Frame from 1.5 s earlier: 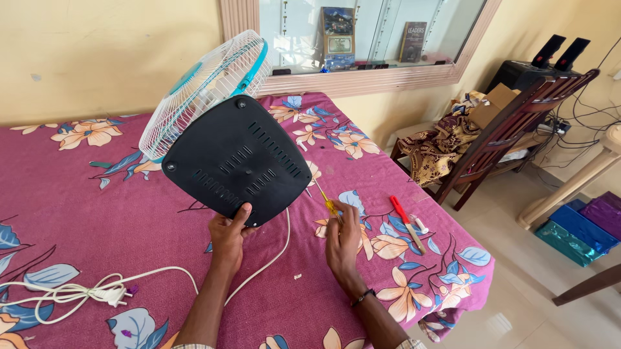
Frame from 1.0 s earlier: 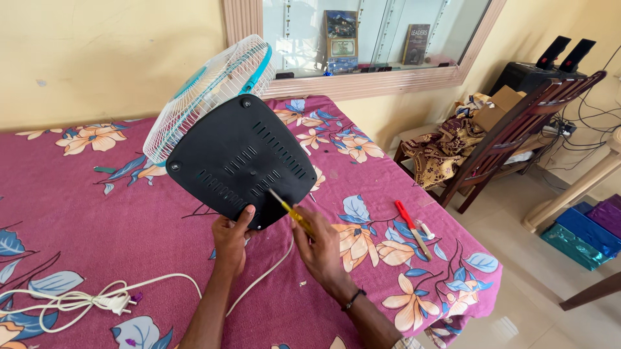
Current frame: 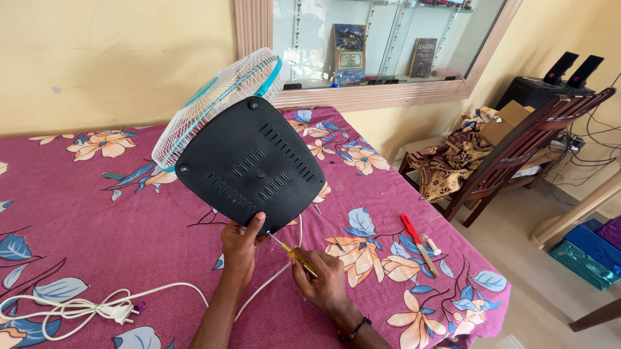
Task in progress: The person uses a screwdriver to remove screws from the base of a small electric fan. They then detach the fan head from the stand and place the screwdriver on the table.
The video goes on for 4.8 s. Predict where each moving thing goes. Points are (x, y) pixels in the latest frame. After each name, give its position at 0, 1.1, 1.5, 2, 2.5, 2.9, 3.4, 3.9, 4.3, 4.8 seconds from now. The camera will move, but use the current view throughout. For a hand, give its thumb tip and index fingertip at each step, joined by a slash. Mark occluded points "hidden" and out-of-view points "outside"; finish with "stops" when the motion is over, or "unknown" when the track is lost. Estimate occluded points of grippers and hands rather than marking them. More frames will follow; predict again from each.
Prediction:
yellow-handled screwdriver: (292, 254) (280, 249) (279, 252) (283, 255) (289, 249) (284, 248) (284, 249) (281, 248) (278, 248) (279, 258)
right hand: (295, 259)/(295, 252) (297, 272)/(285, 248) (282, 260)/(283, 255) (294, 254)/(284, 256) (294, 261)/(293, 248) (291, 262)/(288, 247) (288, 261)/(286, 247) (286, 263)/(285, 247) (281, 262)/(281, 248) (288, 254)/(276, 258)

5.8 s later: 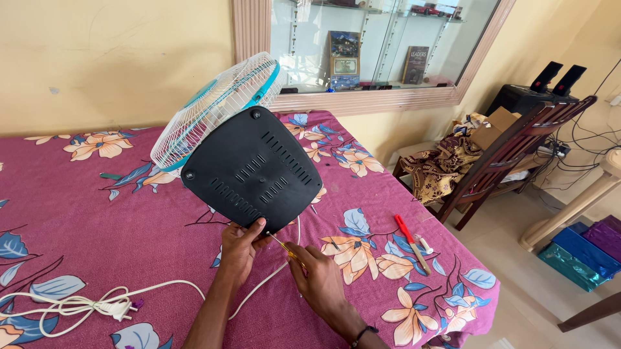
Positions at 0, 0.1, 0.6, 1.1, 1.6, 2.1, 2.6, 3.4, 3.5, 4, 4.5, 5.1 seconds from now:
right hand: (290, 258)/(287, 242) (289, 258)/(286, 242) (284, 258)/(285, 243) (291, 251)/(271, 252) (290, 260)/(285, 249) (287, 256)/(284, 241) (285, 252)/(281, 247) (293, 262)/(291, 241) (291, 263)/(286, 246) (292, 262)/(285, 245) (286, 260)/(281, 249) (291, 254)/(275, 249)

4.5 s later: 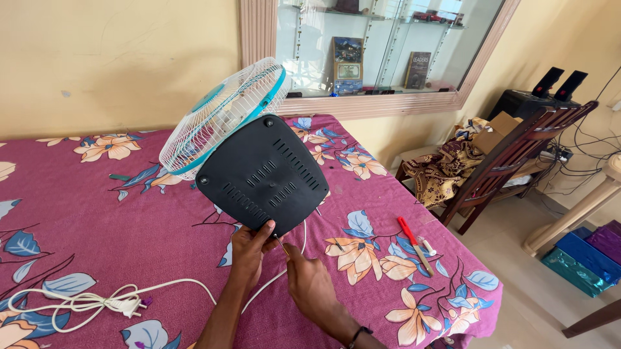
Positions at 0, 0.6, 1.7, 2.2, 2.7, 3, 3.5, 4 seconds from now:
right hand: (292, 261)/(286, 250) (296, 255)/(281, 249) (293, 258)/(292, 247) (294, 251)/(284, 257) (301, 258)/(288, 266) (295, 259)/(294, 244) (292, 257)/(291, 243) (297, 252)/(280, 257)

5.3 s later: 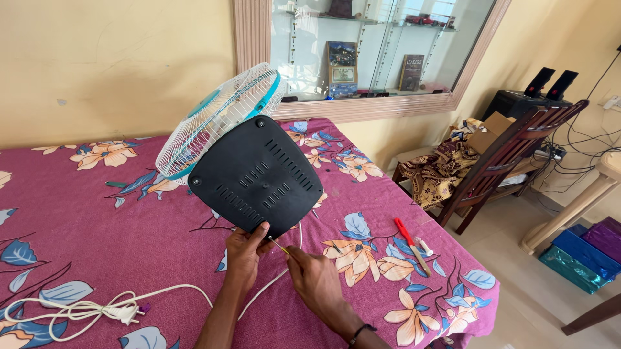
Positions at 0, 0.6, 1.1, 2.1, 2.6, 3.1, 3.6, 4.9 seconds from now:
teal and white table fan with black base: (241, 155) (241, 158) (238, 161) (238, 170) (233, 165) stops
yellow-handled screwdriver: (286, 252) (289, 260) (308, 257) (323, 269) (321, 268) (335, 255) stops
left hand: (266, 224)/(265, 224) (267, 228)/(265, 226) (273, 244)/(264, 230) (248, 277)/(237, 274) (246, 274)/(230, 292) (271, 272)/(258, 281) (293, 252)/(293, 242) (329, 249)/(326, 245)
right hand: (291, 256)/(288, 251) (294, 257)/(279, 265) (312, 264)/(304, 262) (317, 271)/(315, 260) (318, 272)/(317, 262) (327, 256)/(328, 250) (342, 241)/(342, 232) (343, 228)/(345, 226)

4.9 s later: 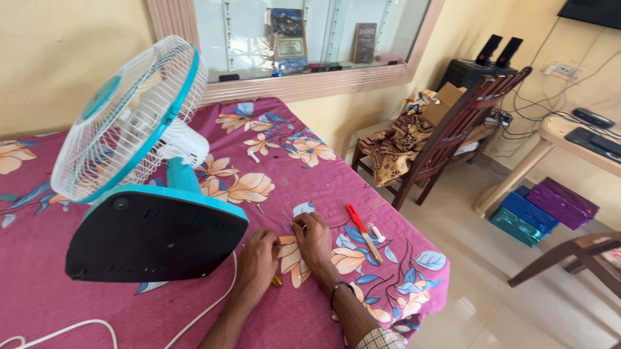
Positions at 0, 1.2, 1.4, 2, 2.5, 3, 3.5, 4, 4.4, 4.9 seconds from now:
small metal screw: (289, 220) (279, 234) (282, 225) (263, 239) (252, 232) (247, 227) (238, 230) hidden hidden hidden
left hand: (279, 248)/(275, 245) (275, 235)/(275, 235) (270, 234)/(267, 225) (229, 234)/(230, 198) (234, 231)/(226, 203) stops
right hand: (293, 224)/(296, 222) (281, 235)/(276, 235) (290, 231)/(285, 232) (268, 246)/(265, 241) (255, 238)/(252, 232) (251, 232)/(249, 227) (244, 232)/(245, 228) (242, 232)/(251, 233) (245, 229)/(237, 239) (269, 226)/(252, 241)

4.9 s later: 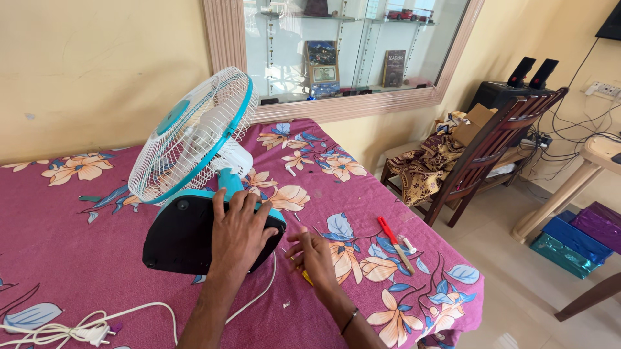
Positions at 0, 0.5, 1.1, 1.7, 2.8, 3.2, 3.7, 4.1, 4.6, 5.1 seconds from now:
yellow-handled screwdriver: (305, 274) (296, 262) (318, 244) (309, 231) (302, 255) (303, 255) (297, 251) (292, 248) (295, 253) (297, 258)
right hand: (304, 229)/(288, 243) (303, 265)/(305, 262) (318, 247)/(318, 245) (306, 241)/(308, 230) (302, 262)/(301, 251) (303, 260)/(302, 250) (298, 263)/(297, 245) (295, 258)/(293, 244) (303, 254)/(285, 248) (296, 267)/(296, 248)

